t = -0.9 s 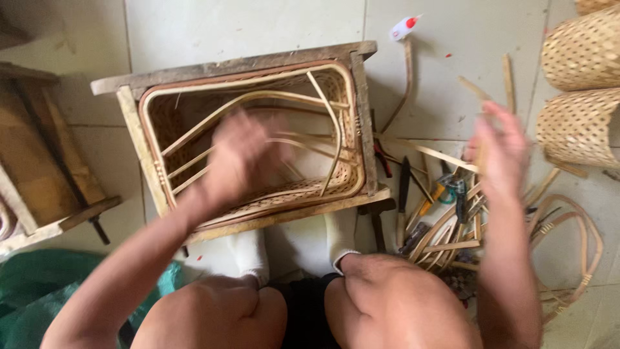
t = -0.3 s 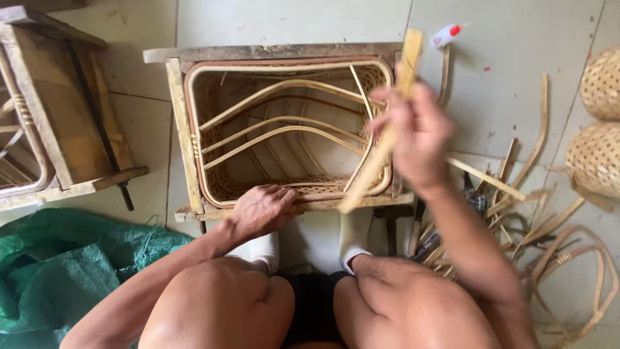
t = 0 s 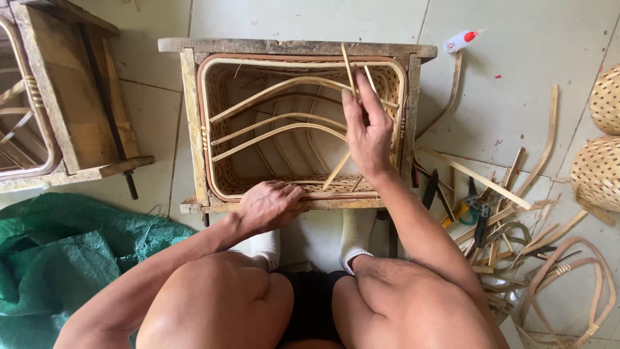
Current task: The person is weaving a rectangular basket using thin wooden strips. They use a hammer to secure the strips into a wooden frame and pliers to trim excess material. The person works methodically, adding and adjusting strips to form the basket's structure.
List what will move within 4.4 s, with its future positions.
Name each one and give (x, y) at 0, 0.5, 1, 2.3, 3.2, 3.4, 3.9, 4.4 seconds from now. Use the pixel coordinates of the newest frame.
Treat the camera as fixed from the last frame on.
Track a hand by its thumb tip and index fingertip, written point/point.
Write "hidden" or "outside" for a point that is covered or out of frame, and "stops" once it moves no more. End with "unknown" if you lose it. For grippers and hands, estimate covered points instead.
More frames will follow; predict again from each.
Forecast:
bent wooden strip: (356, 124) (354, 121) (343, 125) (353, 127) stops
bent wooden strip: (453, 98) (453, 98) (453, 98) (453, 98) (365, 123) (329, 120) (334, 125) (332, 136)
left hand: (296, 212)/(295, 195) (298, 211)/(296, 195) (303, 57)/(286, 24) (308, 73)/(276, 47) (287, 218)/(291, 190) (287, 221)/(294, 194) (295, 220)/(297, 192) (298, 82)/(320, 59)
right hand: (346, 96)/(355, 71) (343, 101)/(350, 74) (328, 94)/(331, 71) (437, 81)/(452, 77) (366, 86)/(369, 56) (319, 101)/(321, 79) (325, 103)/(328, 81) (322, 103)/(322, 85)

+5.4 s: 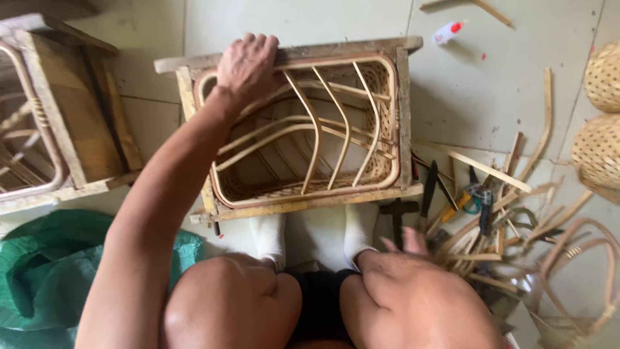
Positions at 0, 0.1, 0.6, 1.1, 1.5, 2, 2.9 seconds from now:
dark metal hammer: (397, 219) (397, 221) (400, 231) (397, 111) (342, 71) (396, 69) (207, 60)
left hand: (286, 69)/(267, 53) (290, 76)/(269, 55) (290, 85)/(271, 53) (291, 85)/(271, 58) (278, 74)/(272, 60) (279, 72)/(274, 61) (277, 79)/(273, 61)
right hand: (409, 237)/(408, 233) (409, 250)/(407, 246) (416, 254)/(413, 250) (402, 146)/(396, 144) (345, 95)/(345, 95) (399, 93)/(394, 104) (222, 78)/(222, 75)

